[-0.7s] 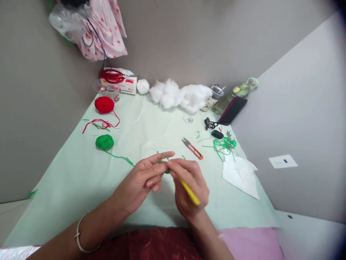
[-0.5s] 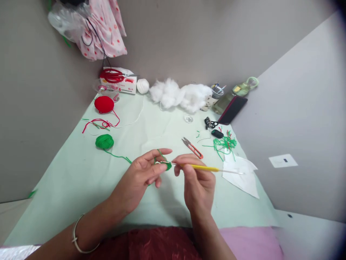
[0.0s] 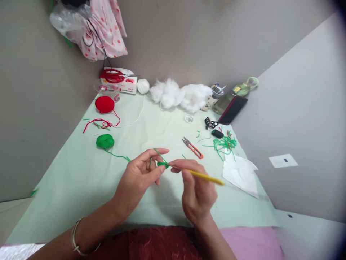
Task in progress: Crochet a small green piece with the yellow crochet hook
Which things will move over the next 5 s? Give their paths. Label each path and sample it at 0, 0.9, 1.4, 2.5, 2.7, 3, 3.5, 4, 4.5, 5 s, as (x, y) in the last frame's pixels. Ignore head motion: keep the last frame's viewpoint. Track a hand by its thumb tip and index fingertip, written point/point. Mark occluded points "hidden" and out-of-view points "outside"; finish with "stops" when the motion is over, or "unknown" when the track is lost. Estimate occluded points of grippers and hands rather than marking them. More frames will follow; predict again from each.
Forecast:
yellow crochet hook: (205, 177) (211, 170) (206, 165) (207, 167) (203, 164) (205, 177) (202, 170) (204, 167) (202, 178) (200, 169)
right hand: (183, 169)/(172, 165) (190, 165)/(181, 163) (189, 163)/(178, 163) (188, 163)/(179, 162) (186, 160)/(177, 160) (183, 169)/(173, 164) (186, 164)/(176, 164) (187, 162)/(179, 161) (181, 169)/(171, 163) (184, 163)/(175, 163)

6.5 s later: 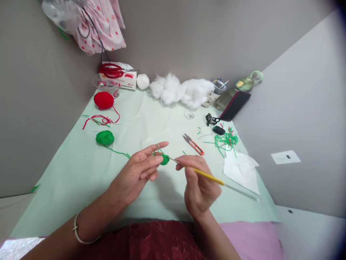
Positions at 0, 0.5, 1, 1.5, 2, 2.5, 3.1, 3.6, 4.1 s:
yellow crochet hook: (207, 176) (211, 167) (193, 187) (204, 156) (179, 203) (202, 164) (204, 165) (210, 172) (205, 167)
small green crochet piece: (164, 160) (164, 161) (168, 167) (169, 163) (165, 158) (169, 163) (171, 165) (167, 163) (171, 164)
left hand: (168, 156)/(171, 145) (168, 159)/(170, 145) (170, 158)/(174, 149) (170, 161)/(172, 148) (168, 160)/(164, 140) (171, 161)/(173, 147) (173, 161)/(174, 148) (171, 163)/(171, 148) (173, 161)/(174, 147)
right hand: (184, 166)/(175, 161) (193, 162)/(183, 162) (179, 167)/(171, 161) (192, 156)/(182, 158) (171, 176)/(160, 168) (186, 159)/(178, 160) (188, 161)/(180, 161) (188, 166)/(179, 162) (187, 162)/(177, 161)

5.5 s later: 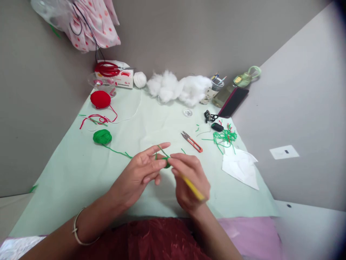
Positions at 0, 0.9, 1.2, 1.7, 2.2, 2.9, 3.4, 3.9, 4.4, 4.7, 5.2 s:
yellow crochet hook: (192, 188) (201, 161) (206, 156) (211, 168) (197, 179) (204, 156) (211, 164) (205, 155) (208, 177) (200, 173) (201, 165)
small green crochet piece: (168, 164) (168, 160) (166, 161) (164, 157) (169, 161) (166, 162) (163, 158) (168, 163) (164, 159) (170, 160) (170, 159)
left hand: (169, 157)/(170, 143) (169, 157)/(172, 146) (166, 158)/(168, 146) (167, 156)/(170, 147) (170, 156)/(174, 149) (167, 159)/(169, 151) (167, 156)/(169, 146) (168, 158)/(170, 144) (168, 157)/(172, 147) (172, 158)/(171, 144) (173, 156)/(173, 145)
right hand: (177, 166)/(168, 161) (184, 156)/(176, 155) (191, 156)/(179, 156) (189, 162)/(179, 160) (179, 165)/(172, 159) (190, 157)/(179, 158) (189, 161)/(180, 159) (194, 157)/(183, 157) (185, 167)/(176, 161) (178, 163)/(170, 158) (184, 158)/(177, 156)

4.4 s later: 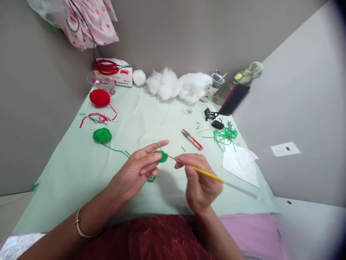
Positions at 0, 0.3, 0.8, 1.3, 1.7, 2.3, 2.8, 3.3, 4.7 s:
yellow crochet hook: (207, 173) (199, 170) (200, 162) (200, 147) (202, 153) (176, 190) (194, 176) (200, 158) (201, 155)
small green crochet piece: (163, 157) (168, 158) (169, 156) (167, 161) (170, 159) (167, 156) (170, 160) (169, 160) (168, 158)
right hand: (184, 164)/(175, 159) (176, 161)/(169, 155) (182, 155)/(176, 154) (192, 147)/(183, 152) (189, 152)/(180, 152) (173, 169)/(166, 160) (176, 162)/(169, 157) (184, 154)/(176, 152) (186, 152)/(177, 152)

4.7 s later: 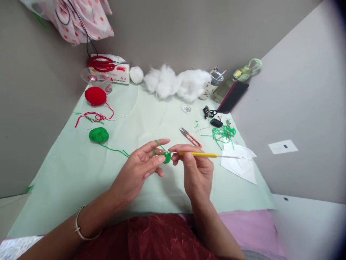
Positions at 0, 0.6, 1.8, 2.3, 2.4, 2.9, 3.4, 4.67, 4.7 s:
yellow crochet hook: (201, 155) (202, 160) (232, 125) (220, 126) (188, 148) (223, 111) (212, 117) (216, 129) (217, 130)
small green crochet piece: (167, 157) (162, 153) (181, 120) (179, 117) (169, 114) (172, 115) (177, 119) (172, 117) (172, 117)
left hand: (169, 154)/(172, 142) (165, 152)/(166, 140) (187, 116)/(186, 98) (186, 107)/(186, 96) (183, 108)/(182, 98) (175, 110)/(179, 105) (176, 116)/(180, 107) (174, 118)/(173, 104) (174, 118)/(173, 105)
right hand: (185, 152)/(177, 151) (183, 157)/(173, 151) (198, 120)/(189, 112) (191, 119)/(180, 107) (183, 123)/(175, 105) (209, 110)/(199, 109) (200, 114)/(190, 112) (192, 123)/(183, 117) (192, 123)/(183, 117)

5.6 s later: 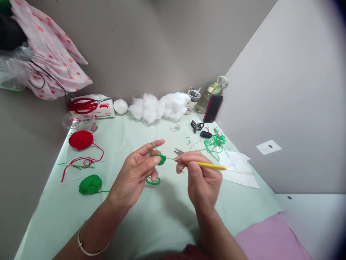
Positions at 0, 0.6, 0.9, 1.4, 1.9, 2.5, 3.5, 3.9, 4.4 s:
yellow crochet hook: (209, 165) (197, 165) (205, 156) (191, 188) (212, 161) (200, 160) (206, 156) (204, 158) (210, 160)
small green crochet piece: (161, 160) (167, 164) (167, 167) (169, 172) (164, 162) (169, 165) (166, 169) (172, 166) (168, 165)
left hand: (166, 156)/(167, 143) (171, 160)/(170, 145) (172, 163)/(172, 145) (173, 162)/(170, 145) (170, 160)/(171, 147) (173, 163)/(173, 146) (171, 162)/(175, 148) (175, 165)/(175, 150) (171, 164)/(173, 151)
right hand: (188, 160)/(179, 160) (180, 161)/(171, 161) (191, 155)/(182, 159) (177, 165)/(170, 161) (190, 159)/(181, 160) (183, 156)/(176, 157) (191, 154)/(182, 158) (186, 155)/(178, 158) (194, 158)/(183, 163)

